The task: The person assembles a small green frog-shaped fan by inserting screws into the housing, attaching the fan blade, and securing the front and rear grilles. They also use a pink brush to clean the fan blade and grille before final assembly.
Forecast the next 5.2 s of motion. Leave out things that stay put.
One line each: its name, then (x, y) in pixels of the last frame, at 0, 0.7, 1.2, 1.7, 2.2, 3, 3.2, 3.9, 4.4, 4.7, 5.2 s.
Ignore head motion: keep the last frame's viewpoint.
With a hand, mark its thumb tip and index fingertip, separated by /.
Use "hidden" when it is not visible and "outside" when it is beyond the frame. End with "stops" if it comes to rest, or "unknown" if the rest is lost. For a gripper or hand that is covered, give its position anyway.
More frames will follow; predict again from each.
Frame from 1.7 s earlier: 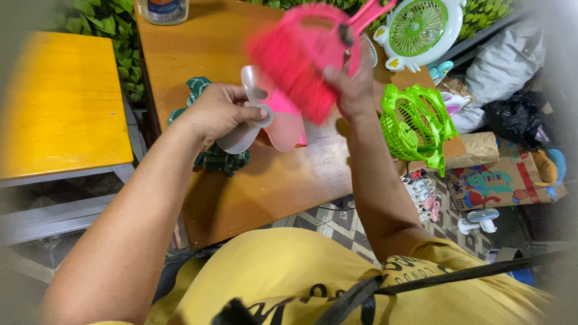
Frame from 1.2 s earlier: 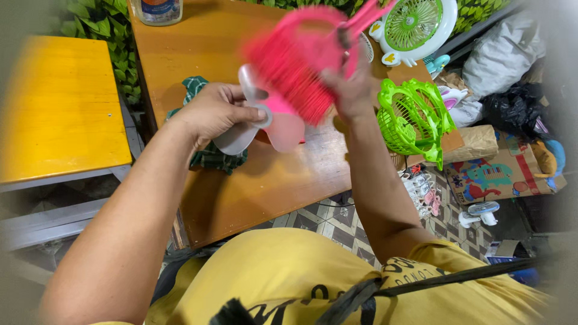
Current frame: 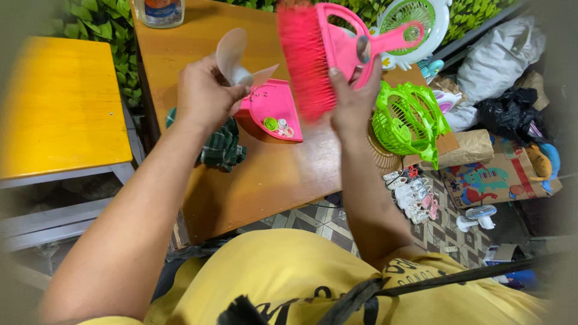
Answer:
translucent white fan blade: (242, 79) (212, 65) (229, 76) (226, 71) (245, 80) (234, 95) (239, 104) (271, 90) (280, 93) (272, 89) (228, 60)
pink hand brush: (327, 56) (300, 99) (292, 90) (289, 79) (295, 66) (303, 87) (297, 108) (344, 86) (349, 80) (350, 72) (282, 68)
left hand: (246, 87)/(238, 72) (220, 62)/(207, 54) (221, 54)/(234, 62) (218, 53)/(228, 59) (230, 67)/(242, 61) (220, 84)/(228, 77) (227, 91)/(233, 84) (260, 80)/(266, 73) (268, 81)/(276, 77) (260, 80)/(266, 75) (210, 48)/(218, 42)
right hand: (333, 70)/(366, 45) (305, 109)/(331, 84) (298, 115)/(305, 98) (301, 101)/(313, 85) (312, 77)/(335, 53) (301, 95)/(317, 72) (303, 111)/(311, 88) (338, 99)/(358, 80) (344, 97)/(368, 81) (345, 85)/(369, 73) (294, 83)/(304, 58)

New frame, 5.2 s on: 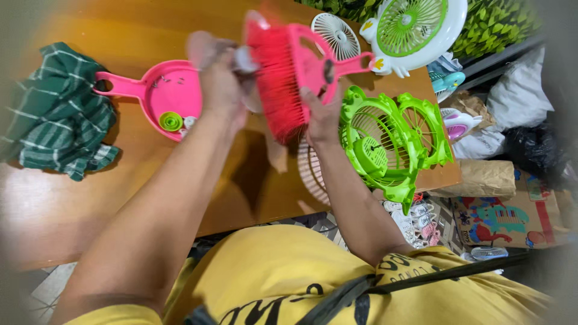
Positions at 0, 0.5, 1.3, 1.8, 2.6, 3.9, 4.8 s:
translucent white fan blade: (242, 60) (244, 58) (423, 133) (388, 150) (385, 146) (403, 148) (404, 148)
pink hand brush: (296, 74) (289, 51) (327, 70) stops
green fan housing with rear grille: (379, 144) (379, 144) (379, 144) (379, 144) (379, 144) (405, 148) (389, 146)
left hand: (225, 47)/(233, 41) (249, 61)/(232, 39) (423, 132)/(422, 118) (387, 147)/(384, 133) (385, 144)/(381, 130) (398, 118)/(394, 107) (356, 120)/(362, 97)
right hand: (308, 91)/(321, 65) (301, 66)/(297, 64) (439, 147)/(438, 142) (397, 154)/(392, 150) (391, 150)/(386, 149) (421, 177)/(437, 144) (391, 161)/(397, 139)

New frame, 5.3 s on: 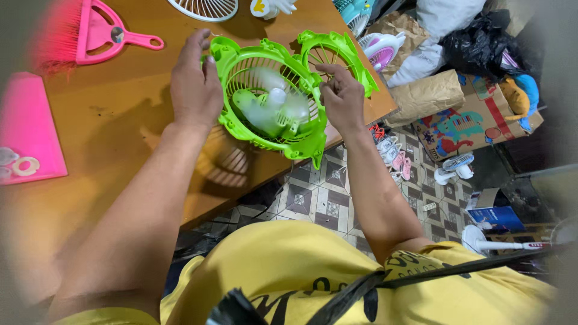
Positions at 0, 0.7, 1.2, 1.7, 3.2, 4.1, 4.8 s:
pink hand brush: (84, 30) (84, 30) (84, 30) (84, 30) (158, 38) (241, 62) (134, 11)
green frog-face front cover: (334, 65) (336, 72) (350, 57) (291, 11) (20, 84) (86, 76) (138, 95)
green fan housing with rear grille: (270, 99) (276, 112) (275, 105) (253, 113) stops
left hand: (210, 59)/(206, 31) (224, 46)/(223, 28) (250, 52)/(249, 35) (214, 20)/outside outside (41, 65)/(39, 59) (111, 75)/(110, 66)
right hand: (326, 86)/(319, 68) (362, 100)/(376, 98) (367, 90)/(386, 87) (322, 42)/(346, 21) (213, 58)/(223, 38) (262, 37)/(267, 22) outside

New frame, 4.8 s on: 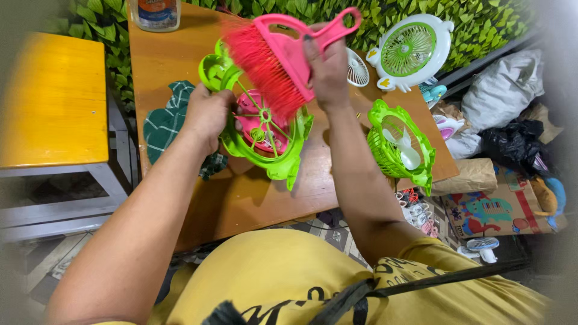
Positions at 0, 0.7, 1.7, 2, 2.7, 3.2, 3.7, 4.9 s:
pink hand brush: (282, 60) (300, 52) (271, 89) (297, 103) (315, 105) (326, 88) (328, 59) (317, 69)
green frog-face front cover: (265, 116) (259, 97) (233, 43) (242, 51) (242, 58) (257, 78) (268, 81) (241, 53)
left hand: (236, 95)/(236, 88) (221, 71)/(222, 74) (178, 12)/(177, 8) (183, 25)/(182, 23) (187, 25)/(191, 27) (208, 35)/(213, 37) (229, 52)/(227, 50) (190, 30)/(189, 24)
right hand: (310, 42)/(311, 32) (324, 37)/(329, 27) (298, 70)/(299, 58) (320, 79)/(322, 68) (328, 84)/(329, 75) (340, 60)/(341, 50) (341, 42)/(344, 32) (339, 70)/(331, 68)

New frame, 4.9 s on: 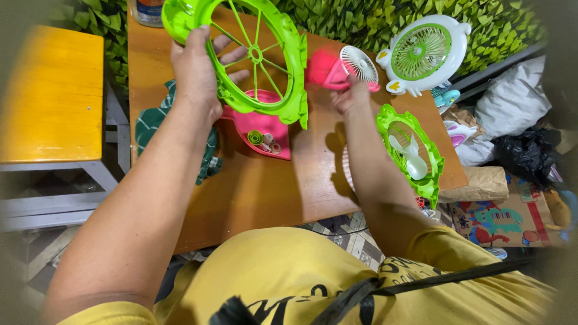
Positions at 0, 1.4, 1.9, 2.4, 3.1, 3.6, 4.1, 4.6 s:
green frog-face front cover: (255, 54) outside outside (546, 134) (493, 131) (487, 129) stops
left hand: (205, 30)/(204, 23) (325, 36)/(301, 14) (372, 59)/(361, 47) (373, 96)/(364, 74) (361, 119)/(362, 96) stops
right hand: (352, 71)/(344, 69) (419, 103)/(429, 91) (475, 103)/(475, 88) (455, 139)/(445, 133) (438, 156)/(427, 159) (435, 158)/(427, 163) (436, 158)/(425, 162) (433, 153)/(420, 160)

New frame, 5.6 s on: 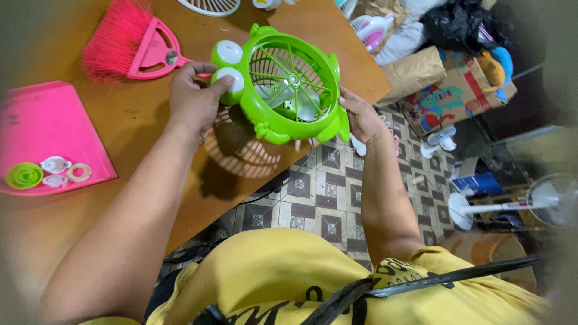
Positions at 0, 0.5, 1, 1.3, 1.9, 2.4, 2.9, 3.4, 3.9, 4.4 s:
pink hand brush: (141, 47) (141, 47) (141, 47) (141, 47) (141, 47) (141, 47) (141, 47) (141, 47) (150, 48) (155, 41)
green frog-face front cover: (294, 80) (237, 114) (98, 163) stops
green fan housing with rear grille: (287, 90) (243, 111) (108, 170) stops
white round grille: (209, 4) (209, 4) (209, 4) (209, 4) (209, 4) (119, 19) (104, 4) outside outside outside
left hand: (231, 79)/(217, 69) (184, 58)/(183, 73) (153, 59)/(158, 75) (148, 61)/(148, 68) (63, 18)/(68, 30) (7, 26)/(19, 40) outside/(14, 45) outside outside outside/(11, 81)
right hand: (339, 97)/(327, 84) (307, 55)/(296, 58) (291, 31)/(294, 28) (241, 22)/(242, 9) (189, 21)/(179, 13) (174, 46)/(132, 3) (161, 44)/outside (50, 64)/outside (193, 85)/(167, 40) (195, 74)/(169, 35)

